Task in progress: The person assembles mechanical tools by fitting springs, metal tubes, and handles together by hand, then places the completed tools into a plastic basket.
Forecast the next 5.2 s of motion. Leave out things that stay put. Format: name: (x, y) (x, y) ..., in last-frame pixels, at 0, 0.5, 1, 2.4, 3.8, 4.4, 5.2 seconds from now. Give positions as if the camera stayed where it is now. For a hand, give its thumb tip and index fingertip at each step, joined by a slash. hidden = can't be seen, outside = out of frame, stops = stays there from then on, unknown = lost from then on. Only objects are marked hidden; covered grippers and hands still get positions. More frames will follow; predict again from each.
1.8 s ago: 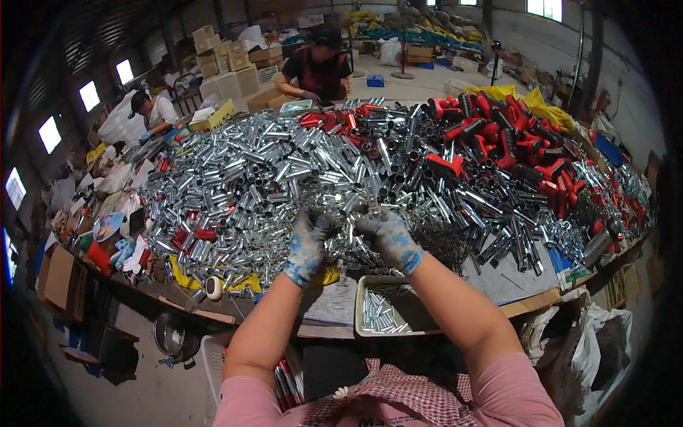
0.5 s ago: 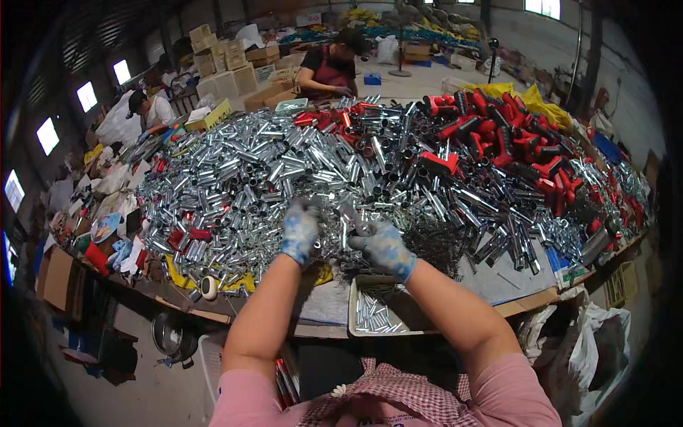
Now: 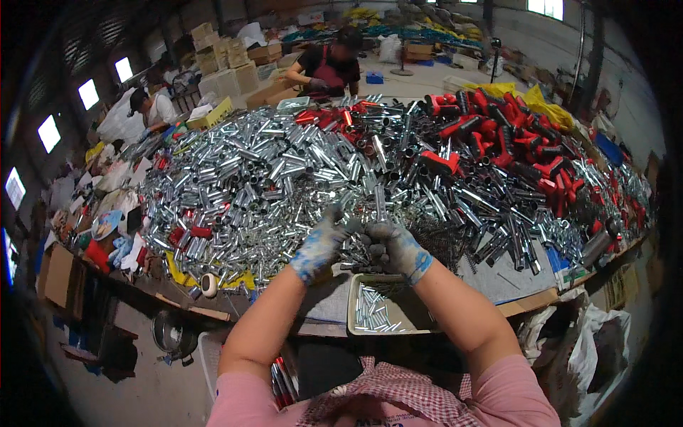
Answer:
slotted steel inner tube: (380, 207) (391, 205) (382, 213) (400, 205) (419, 321) (444, 287) (444, 283)
short steel coil spring: hidden hidden hidden hidden (391, 314) (408, 305) (427, 295)
left hand: (353, 221)/(342, 207) (377, 229)/(371, 207) (364, 227)/(359, 221) (350, 252)/(334, 220) (387, 310)/(407, 304) (391, 309)/(390, 278) (403, 324)/(410, 323)
right hand: (371, 228)/(365, 228) (384, 229)/(373, 231) (377, 242)/(383, 233) (381, 225)/(381, 219) (419, 313)/(417, 288) (430, 313)/(421, 303) (425, 313)/(420, 285)

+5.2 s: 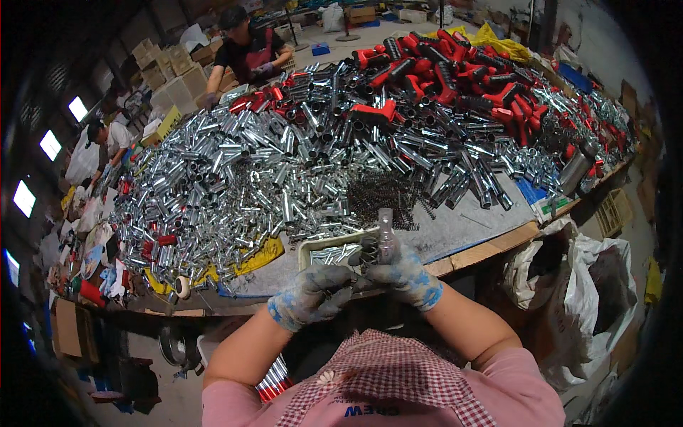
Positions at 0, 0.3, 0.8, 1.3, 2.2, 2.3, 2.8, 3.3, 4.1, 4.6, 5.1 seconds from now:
slotted steel inner tube: (385, 235) (397, 232) (400, 231) (391, 230) (381, 246) (388, 271) (426, 276) (481, 255) hidden hidden hidden
chrome outer tube: hidden hidden hidden hidden hidden hidden hidden hidden (385, 325) (407, 287) (403, 297)
short steel coil spring: (369, 250) (378, 247) (380, 241) hidden hidden hidden hidden hidden hidden hidden hidden
left hand: (348, 286)/(359, 283) (342, 273)/(355, 261) (344, 276)/(346, 275) (348, 297)/(333, 268) (293, 271)/(291, 255) (307, 277)/(307, 260) (421, 280)/(422, 265) (461, 172)/(466, 169) (370, 334)/(380, 310) (360, 257)/(358, 245) (388, 306)/(391, 294)
right hand: (368, 270)/(361, 241) (375, 270)/(366, 244) (375, 262)/(371, 240) (370, 256)/(367, 242) (404, 254)/(394, 253) (413, 283)/(404, 265) (430, 293)/(433, 260) (480, 271)/(486, 258) (387, 348)/(374, 321) (416, 307)/(418, 287) (402, 315)/(405, 290)

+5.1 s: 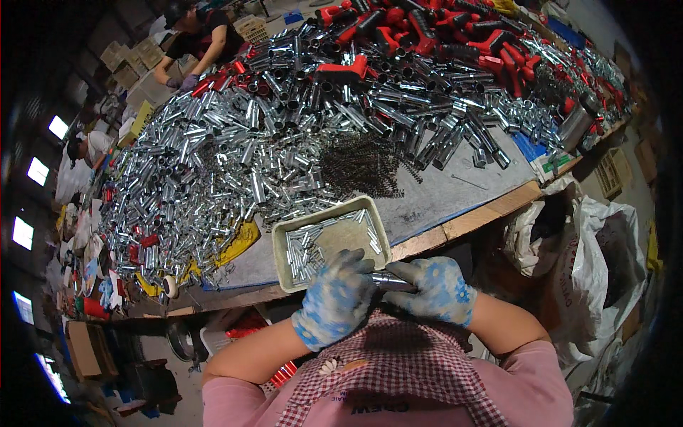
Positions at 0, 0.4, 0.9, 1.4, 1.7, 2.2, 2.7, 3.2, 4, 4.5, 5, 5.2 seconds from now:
chrome outer tube: (390, 280) (380, 305) (375, 282) (390, 213) (387, 195) (384, 202) (378, 199) (374, 194) (373, 182) (360, 249) (331, 315) (333, 324)
red metal sleeve: hidden hidden hidden hidden hidden hidden hidden hidden (241, 147) (283, 257) (300, 279) (303, 264)
red metal sleeve: hidden hidden hidden hidden hidden hidden hidden (248, 169) (247, 207) stops
red metal sleeve: hidden hidden hidden hidden hidden hidden hidden (236, 191) (274, 216) stops
left hand: (373, 292)/(376, 279) (376, 318)/(362, 298) (358, 282)/(359, 235) (212, 117)/(204, 119) (267, 89)/(248, 78) (276, 86)/(267, 90) (263, 131)/(249, 131) (261, 135)/(245, 127) (230, 150)/(241, 141) (271, 268)/(272, 244) (296, 300)/(315, 268) (305, 292)/(328, 274)
right hand: (390, 300)/(392, 271) (390, 316)/(381, 286) (399, 299)/(387, 269) (413, 248)/(405, 225) (399, 226)/(397, 205) (399, 232)/(399, 209) (391, 231)/(389, 211) (390, 226)/(382, 201) (387, 215)/(383, 193) (393, 287)/(381, 263) (349, 333)/(325, 328) (363, 307)/(357, 299)

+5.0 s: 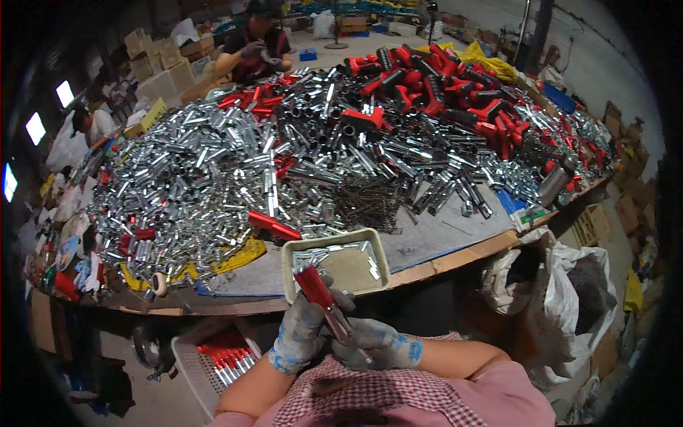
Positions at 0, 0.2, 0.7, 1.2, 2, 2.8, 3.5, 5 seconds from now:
red metal sleeve: (314, 288) (315, 276) (340, 295) (340, 291) (329, 282) (341, 319) (349, 311) (348, 324)
red and black pistol handle: (364, 117) (364, 117) (364, 117) (364, 117) (411, 150) (407, 310) (404, 326) (400, 337)
long black coil spring: hidden hidden (416, 206) (361, 265) (345, 259) hidden hidden hidden
left hand: (312, 304)/(325, 282) (317, 300)/(335, 289) (352, 318)/(340, 301) (348, 310)/(336, 292) (341, 296)/(332, 279) (325, 336)/(323, 315) (313, 310)/(315, 292) (311, 324)/(314, 306)
right hand: (353, 340)/(327, 338) (362, 322)/(355, 316) (423, 215)/(422, 205) (365, 271)/(349, 230) (403, 154)/(409, 134) (410, 319)/(397, 295) (384, 333)/(370, 318) (383, 337)/(371, 322)

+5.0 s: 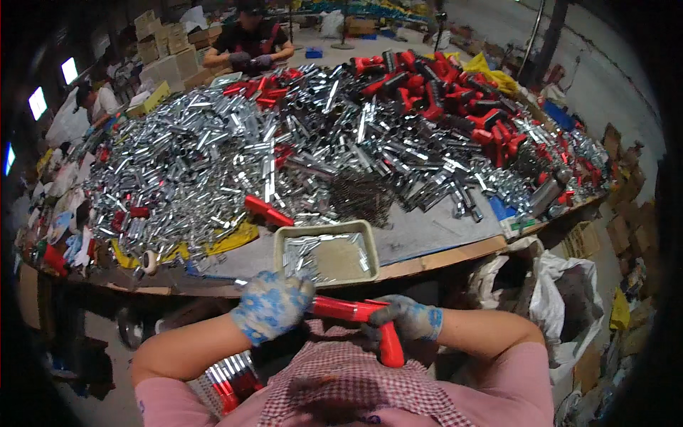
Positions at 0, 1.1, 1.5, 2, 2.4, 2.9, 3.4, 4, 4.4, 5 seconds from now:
chrome outer tube: hidden (169, 292) (216, 337) (295, 314) (312, 294) (323, 313) (342, 327) (334, 318) stops
red metal sleeve: (333, 309) (201, 321) (225, 366) hidden hidden hidden hidden hidden hidden hidden
red and black pistol handle: (384, 326) (208, 343) hidden hidden hidden hidden hidden hidden hidden hidden
small steel nozzle piece: hidden hidden hidden hidden (325, 174) (341, 236) (363, 319) (352, 303) stops
left hand: (297, 307)/(300, 289) (163, 295)/(166, 280) (200, 334)/(223, 323) (301, 321)/(307, 299) (322, 310)/(327, 289) (333, 325)/(337, 306) (341, 339)/(341, 319) stops
right hand: (367, 323)/(356, 308) (253, 357)/(215, 316) (198, 274)/(199, 264) (300, 309)/(281, 297) (332, 201)/(328, 181) (342, 312)/(320, 310) (343, 317)/(322, 278) (352, 321)/(361, 298) (348, 309)/(337, 275) (354, 303)/(340, 273)

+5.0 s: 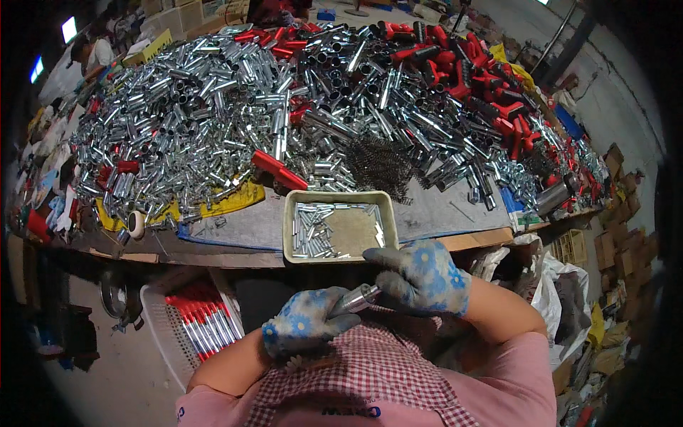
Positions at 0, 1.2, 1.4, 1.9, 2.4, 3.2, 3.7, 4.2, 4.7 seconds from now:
chrome outer tube: (353, 300) (287, 299) hidden hidden hidden hidden (316, 291) (220, 336) (226, 326)
red metal sleeve: hidden (323, 309) hidden hidden hidden hidden (353, 295) (247, 328) (215, 306)
red and black pistol handle: hidden (361, 313) (381, 309) (370, 310) hidden hidden (389, 302) (290, 323) (204, 295)
small steel nozzle piece: (372, 290) (250, 288) hidden hidden hidden hidden (286, 283) hidden hidden
left hand: (356, 323)/(352, 300) (286, 301)/(289, 300) (341, 291)/(339, 298) (348, 271)/(352, 280) (331, 286)/(336, 293) (351, 255)/(363, 259) (281, 274)/(289, 271) (203, 335)/(205, 330) (245, 349)/(235, 347)
right hand: (380, 290)/(366, 254) (361, 325)/(347, 293) (379, 303)/(369, 298) (375, 283)/(364, 287) (350, 256)/(340, 254) (339, 280)/(333, 268) (395, 302)/(374, 286) (264, 311)/(261, 320) (268, 325)/(264, 320)

